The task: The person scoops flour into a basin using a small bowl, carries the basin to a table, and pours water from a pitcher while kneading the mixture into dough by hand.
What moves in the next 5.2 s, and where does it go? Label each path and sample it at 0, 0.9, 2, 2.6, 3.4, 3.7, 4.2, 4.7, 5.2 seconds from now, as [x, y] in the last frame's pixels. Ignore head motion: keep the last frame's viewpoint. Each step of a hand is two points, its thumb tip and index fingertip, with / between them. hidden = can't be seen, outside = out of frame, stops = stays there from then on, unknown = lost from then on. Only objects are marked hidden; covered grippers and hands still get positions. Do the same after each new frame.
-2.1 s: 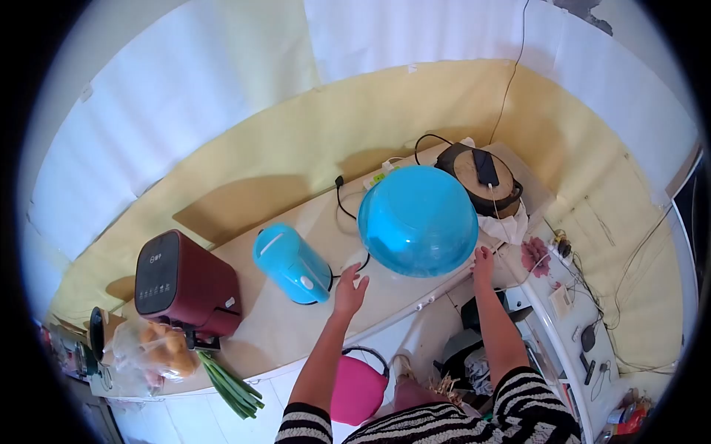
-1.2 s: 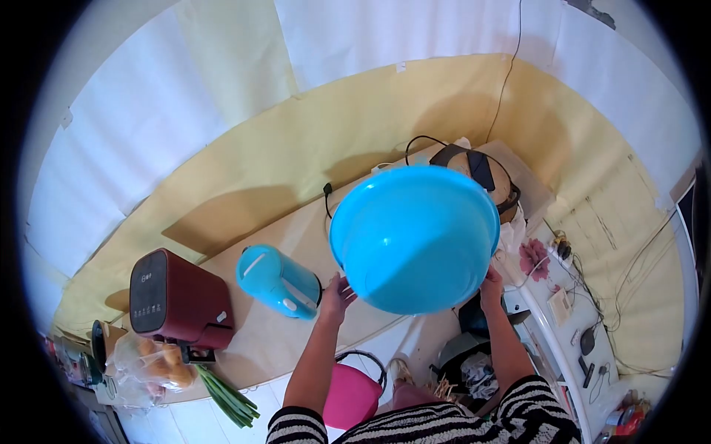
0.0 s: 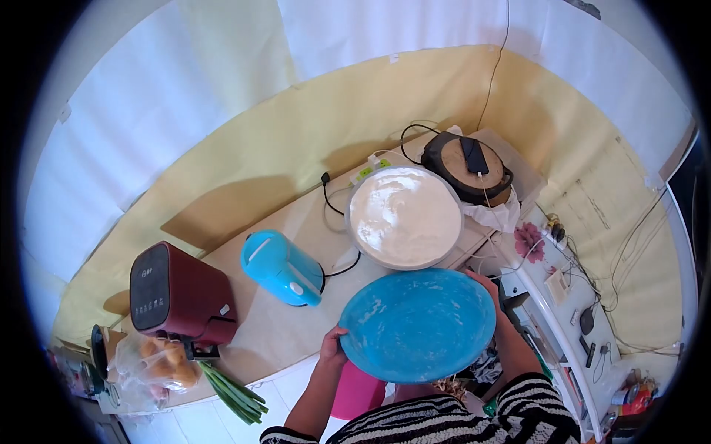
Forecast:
blue plastic basin: [418, 325] [403, 344] outside hidden hidden hidden hidden [621, 428] [610, 442]
left hand: [345, 329]/[356, 319] [340, 354]/[340, 338] outside outside unknown
right hand: [472, 285]/[468, 274] [458, 294]/[457, 282] outside unknown

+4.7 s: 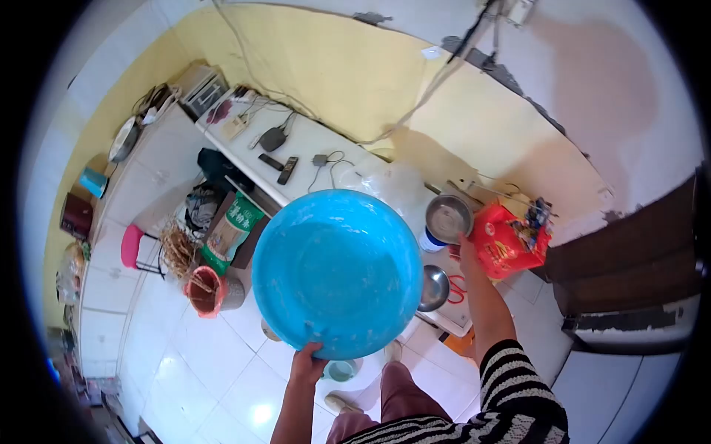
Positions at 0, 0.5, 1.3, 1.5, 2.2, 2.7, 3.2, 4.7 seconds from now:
blue plastic basin: [337, 274] [288, 295] [157, 392] [139, 375] [97, 282] [89, 243] [99, 210] [112, 188]
small flour-dusted steel bowl: [448, 218] [432, 229] [172, 335] [149, 324] [112, 235] [103, 220] [112, 165] [122, 137]
left hand: [319, 344]/[315, 327] [287, 364]/[285, 351] [174, 431]/[176, 424] [154, 413]/[155, 406] [97, 314]/[101, 309] [84, 270]/[88, 264] [91, 234]/[95, 231] [98, 209]/[104, 209]
right hand: [460, 232]/[453, 239] [445, 248]/[442, 249] [188, 346]/[190, 348] [162, 333]/[164, 336] [119, 247]/[121, 248] [108, 231]/[109, 232] [115, 172]/[117, 173] [126, 134]/[128, 134]

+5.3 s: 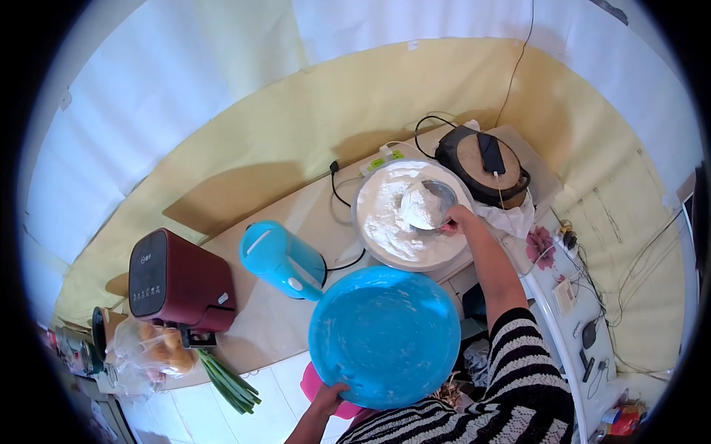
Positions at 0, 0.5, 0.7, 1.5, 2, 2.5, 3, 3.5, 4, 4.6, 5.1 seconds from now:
small flour-dusted steel bowl: [430, 205] [428, 224] [415, 263] [390, 338] [398, 300] [451, 174] [414, 160] [392, 188] [399, 201] [408, 204] [416, 198]
right hand: [443, 218]/[441, 219] [448, 236]/[446, 238] [439, 276]/[438, 278] [413, 330]/[398, 323] [418, 309]/[412, 286] [473, 193]/[479, 171] [438, 171]/[437, 154] [414, 193]/[410, 182] [417, 195]/[415, 191] [426, 215]/[424, 213] [434, 209]/[432, 207]

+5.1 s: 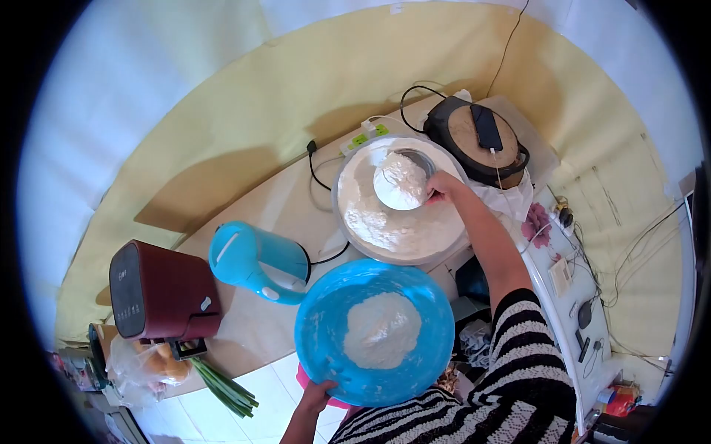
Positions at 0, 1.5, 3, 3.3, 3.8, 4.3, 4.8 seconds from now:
small flour-dusted steel bowl: [404, 180] [377, 335] [410, 179] [379, 171] [373, 194] [391, 182] [398, 184]
right hand: [425, 192]/[423, 190] [398, 329]/[383, 319] [437, 195]/[439, 174] [408, 178]/[402, 160] [398, 190]/[391, 179] [415, 186]/[414, 175] [415, 191]/[417, 187]

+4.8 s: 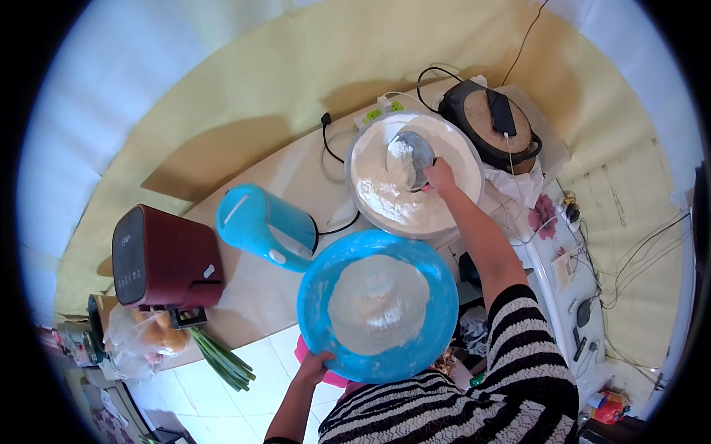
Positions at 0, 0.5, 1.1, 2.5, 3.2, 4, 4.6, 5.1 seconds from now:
blue plastic basin: [378, 306] [377, 307] [377, 308] [317, 422] outside outside outside outside
left hand: [334, 355]/[333, 339] [334, 356]/[332, 338] [331, 356]/[331, 339] [283, 439]/[288, 429] outside outside outside outside
right hand: [428, 168]/[430, 164] [424, 169]/[431, 159] [446, 278]/[451, 266] [376, 420]/[377, 402] [234, 440]/[221, 423] outside outside outside

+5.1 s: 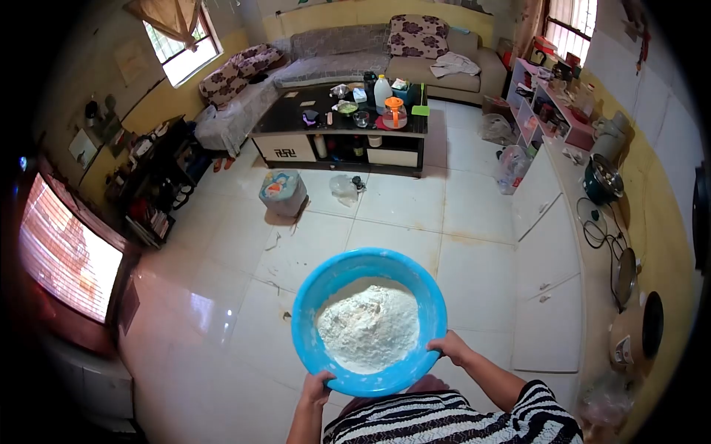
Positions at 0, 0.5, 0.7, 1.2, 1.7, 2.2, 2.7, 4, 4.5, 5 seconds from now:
blue plastic basin: [369, 322] [355, 245] [356, 208] [352, 155] [359, 124] [357, 119] [354, 122] [341, 124] [316, 133] [257, 164]
clear pitcher with orange lid: [394, 112] [394, 112] [394, 112] [394, 112] [394, 112] [394, 112] [393, 109] [393, 109] [363, 108] [303, 126]
left hand: [332, 376]/[332, 363] [317, 289]/[319, 282] [324, 247]/[325, 243] [324, 182]/[324, 183] [332, 139]/[333, 141] [339, 126]/[337, 130] [340, 125]/[337, 131] [330, 130]/[327, 135] [311, 145]/[309, 148] [250, 187]/[245, 184]
right hand: [427, 346]/[426, 342] [402, 268]/[402, 268] [401, 221]/[401, 222] [386, 162]/[386, 164] [386, 130]/[385, 134] [396, 103]/[397, 111] [393, 112]/[393, 117] [400, 107]/[403, 112] [371, 103]/[375, 108] [310, 119]/[314, 125]

